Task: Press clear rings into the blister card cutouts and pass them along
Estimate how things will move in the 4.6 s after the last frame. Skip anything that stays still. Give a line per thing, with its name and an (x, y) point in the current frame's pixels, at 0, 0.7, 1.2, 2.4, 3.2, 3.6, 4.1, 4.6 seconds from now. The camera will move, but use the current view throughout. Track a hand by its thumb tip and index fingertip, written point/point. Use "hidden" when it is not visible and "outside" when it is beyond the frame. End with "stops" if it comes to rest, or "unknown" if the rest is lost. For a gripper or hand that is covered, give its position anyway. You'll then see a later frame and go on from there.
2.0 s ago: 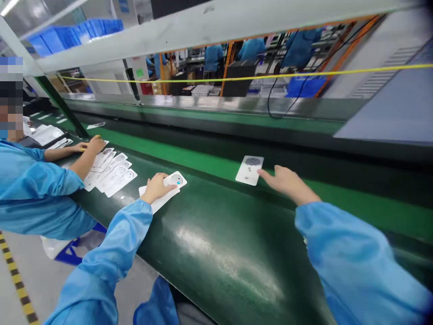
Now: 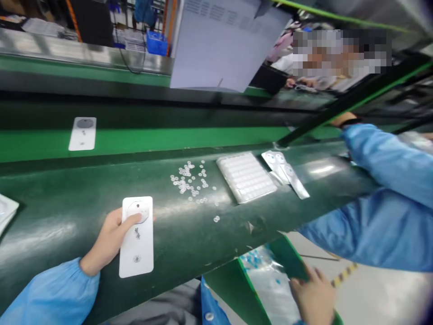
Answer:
white card with round cutout: (137, 237) (147, 229) (149, 231) (131, 246) (138, 240) (131, 241) (132, 245) (132, 246)
small clear ring: hidden hidden hidden hidden (191, 206) (154, 231) (157, 227) (158, 230)
left hand: (145, 214)/(148, 214) (143, 214)/(142, 209) (144, 214)/(141, 207) (157, 236)/(161, 228) (158, 236)/(154, 229) (158, 235)/(155, 231) (154, 231)/(156, 233) (156, 236)/(160, 232)
right hand: (288, 259)/(290, 260) (203, 273)/(203, 250) (208, 274)/(202, 257) (149, 231)/(159, 241) (190, 206)/(198, 215) (154, 233)/(155, 243) (158, 230)/(157, 235) (156, 230)/(161, 240)

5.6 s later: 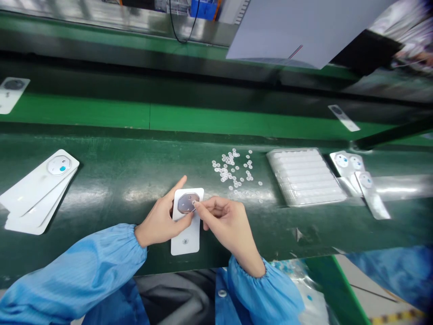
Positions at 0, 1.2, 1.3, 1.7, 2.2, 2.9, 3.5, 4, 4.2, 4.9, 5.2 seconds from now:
white card with round cutout: (187, 222) (127, 97) stops
white card with round cutout: (39, 183) (23, 181) (103, 202) (170, 213) (174, 218) (175, 221) (173, 220) (175, 219) (177, 219) (177, 217) (182, 226)
small blue protective film: (62, 168) (44, 153) (110, 168) hidden hidden (181, 198) (192, 193) hidden hidden hidden hidden
left hand: (194, 216)/(186, 176) (46, 156)/(43, 154) (97, 168)/(97, 156) (184, 192)/(182, 187) (182, 195)/(181, 203) (184, 196)/(181, 205) (182, 195)/(185, 198) (184, 191)/(184, 190) (186, 192)/(183, 188) (182, 191)/(160, 170) (193, 212)/(195, 209)
right hand: (194, 204)/(198, 215) (125, 183)/(127, 177) (120, 217)/(124, 212) (181, 213)/(179, 220) (187, 200)/(177, 195) (188, 196)/(178, 194) (195, 189)/(193, 195) (342, 279)/(332, 273) (292, 226)/(283, 218) (236, 278)/(225, 268) (216, 224)/(211, 235)

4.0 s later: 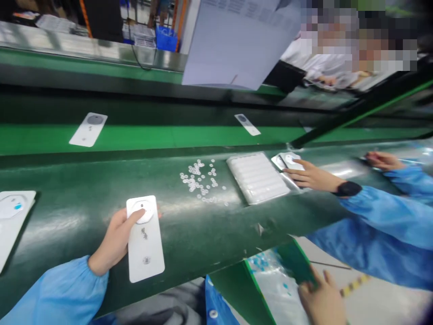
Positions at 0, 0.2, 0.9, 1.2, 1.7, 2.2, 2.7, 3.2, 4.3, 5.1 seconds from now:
white card with round cutout: (145, 238) (145, 237) (150, 234) (153, 243) (157, 246) (156, 254) (155, 248) stops
small clear ring: hidden hidden hidden (181, 238) (170, 233) (169, 235) (167, 234) (164, 225) (163, 229) (160, 227)
left hand: (151, 208)/(155, 206) (153, 209)/(155, 204) (149, 209)/(131, 190) (163, 228)/(165, 224) (168, 237)/(169, 238) (168, 236)/(171, 235) (169, 239)/(171, 231) (164, 233)/(164, 208) (164, 238)/(168, 216) (160, 232)/(151, 199)
right hand: (298, 265)/(292, 262) (252, 225)/(246, 218) (211, 287)/(200, 279) (181, 236)/(180, 247) (169, 235)/(168, 242) (173, 236)/(166, 234) (166, 234)/(169, 243) (164, 229)/(164, 235) (163, 231)/(165, 238) (160, 229)/(163, 235)

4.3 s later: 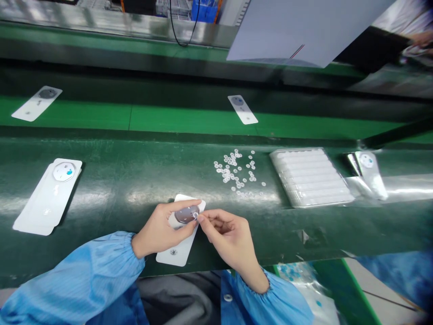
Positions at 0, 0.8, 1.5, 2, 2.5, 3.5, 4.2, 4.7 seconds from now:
white card with round cutout: (181, 230) (179, 227) (177, 216) (49, 88) stops
white card with round cutout: (243, 109) (243, 109) (243, 109) (243, 109) (242, 96) (188, 218) (188, 223) (188, 223)
left hand: (196, 223)/(201, 203) (193, 217)/(184, 182) (182, 189)/(171, 171) (210, 53)/(202, 52) (244, 72)/(236, 78) (203, 198)/(198, 206) (193, 191)/(198, 200) (195, 189)/(200, 191)
right hand: (197, 217)/(196, 224) (193, 213)/(194, 220) (213, 229)/(209, 227) unknown

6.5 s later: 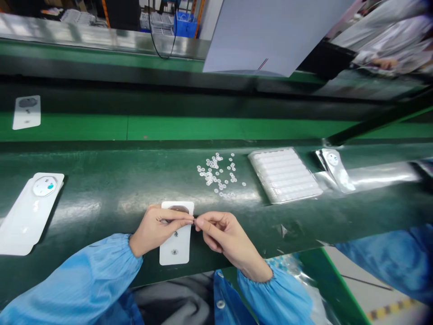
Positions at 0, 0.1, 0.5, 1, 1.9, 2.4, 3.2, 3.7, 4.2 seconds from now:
white card with round cutout: (177, 233) (178, 234) (176, 235) (177, 232) (164, 232) (181, 230) (120, 110) stops
white card with round cutout: (28, 213) (28, 213) (28, 213) (28, 213) (28, 213) (28, 213) (16, 220) outside (179, 231)
small clear ring: (195, 220) (195, 221) (192, 221) (189, 214) (184, 213) hidden hidden hidden hidden
left hand: (192, 220)/(195, 221) (191, 220)/(196, 222) (194, 223)/(195, 219) (195, 227)/(193, 203) (190, 222)/(164, 177) (187, 208)/(181, 189) (51, 205)/(23, 194) (42, 188)/(40, 185) (183, 205)/(184, 199)
right hand: (197, 219)/(196, 233) (197, 218)/(196, 234) (194, 220)/(193, 229) (191, 213)/(191, 221) (185, 214)/(191, 220) (207, 212)/(193, 213) (191, 226)/(183, 229) (181, 230)/(169, 226) (181, 224)/(171, 217)

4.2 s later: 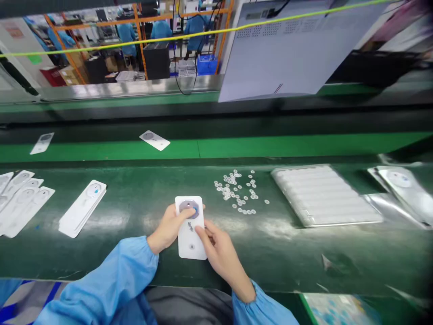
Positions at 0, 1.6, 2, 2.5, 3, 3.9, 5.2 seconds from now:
white card with round cutout: (191, 227) (193, 226) (193, 226) (192, 226) (190, 232) (187, 231) (153, 139)
small clear ring: hidden hidden (250, 209) (235, 223) (206, 219) (197, 218) hidden
left hand: (198, 210)/(200, 208) (200, 211)/(201, 213) (198, 208)/(201, 210) (196, 211)/(187, 194) (204, 222)/(207, 223) (198, 224)/(186, 189) unknown
right hand: (195, 227)/(188, 223) (339, 262)/(340, 260) (255, 209)/(251, 210) (234, 218)/(235, 223) (205, 216)/(207, 227) (195, 217)/(198, 229) (207, 223)/(201, 231)

